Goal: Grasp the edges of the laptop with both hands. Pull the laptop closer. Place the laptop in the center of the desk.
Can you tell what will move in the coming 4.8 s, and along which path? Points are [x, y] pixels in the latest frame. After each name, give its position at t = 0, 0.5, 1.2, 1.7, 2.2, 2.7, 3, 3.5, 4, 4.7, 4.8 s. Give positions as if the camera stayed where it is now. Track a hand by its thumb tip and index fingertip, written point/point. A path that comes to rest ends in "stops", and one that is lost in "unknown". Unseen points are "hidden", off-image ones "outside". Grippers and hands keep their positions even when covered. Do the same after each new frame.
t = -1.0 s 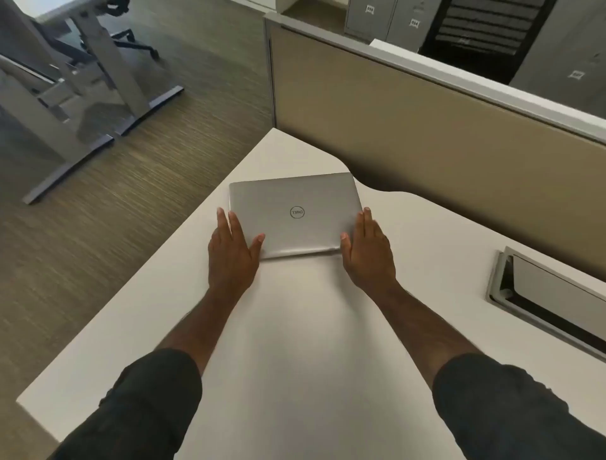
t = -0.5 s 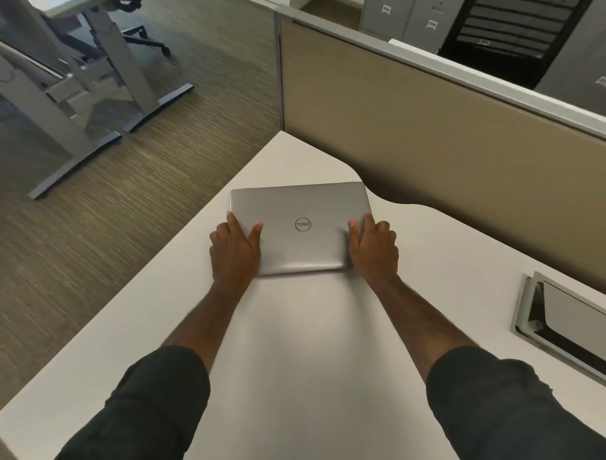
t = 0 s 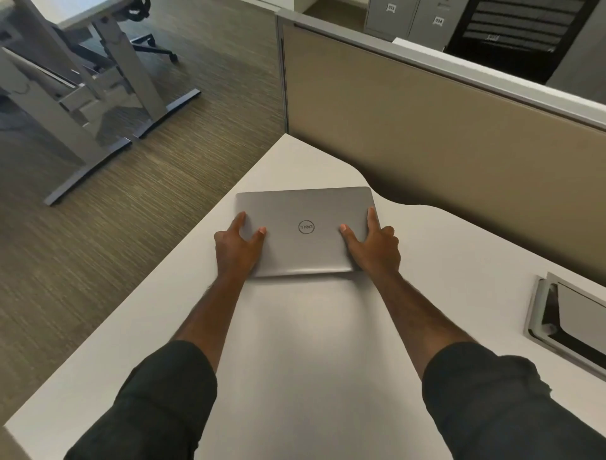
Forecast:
silver Dell laptop: [306, 229] [310, 241] [330, 332] [356, 414] outside outside outside outside outside stops
left hand: [264, 228]/[243, 214] [262, 242]/[241, 224] [272, 330]/[247, 300] [293, 405]/[268, 366] outside/[282, 425] outside/[290, 442] outside/[294, 445] outside/[294, 441] outside/[299, 447] outside/[305, 436] outside/[305, 436]
right hand: [343, 226]/[372, 211] [350, 240]/[383, 221] [380, 336]/[422, 306] [413, 425]/[460, 392] outside outside outside outside outside outside outside

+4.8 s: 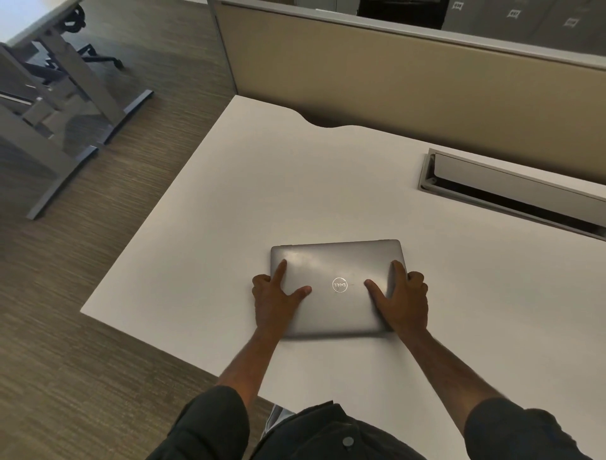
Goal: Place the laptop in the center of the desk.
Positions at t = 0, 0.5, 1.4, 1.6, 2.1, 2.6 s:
silver Dell laptop: [340, 285] [338, 285] [359, 290] [363, 291] [369, 294] [370, 294]
left hand: [311, 288]/[283, 262] [306, 283]/[283, 255] [326, 277]/[311, 245] [332, 277]/[317, 245] [337, 281]/[324, 248] [335, 280]/[322, 250]
right hand: [367, 284]/[393, 269] [368, 283]/[396, 269] [390, 298]/[424, 292] [394, 299]/[428, 294] [400, 302]/[432, 299] [401, 304]/[432, 302]

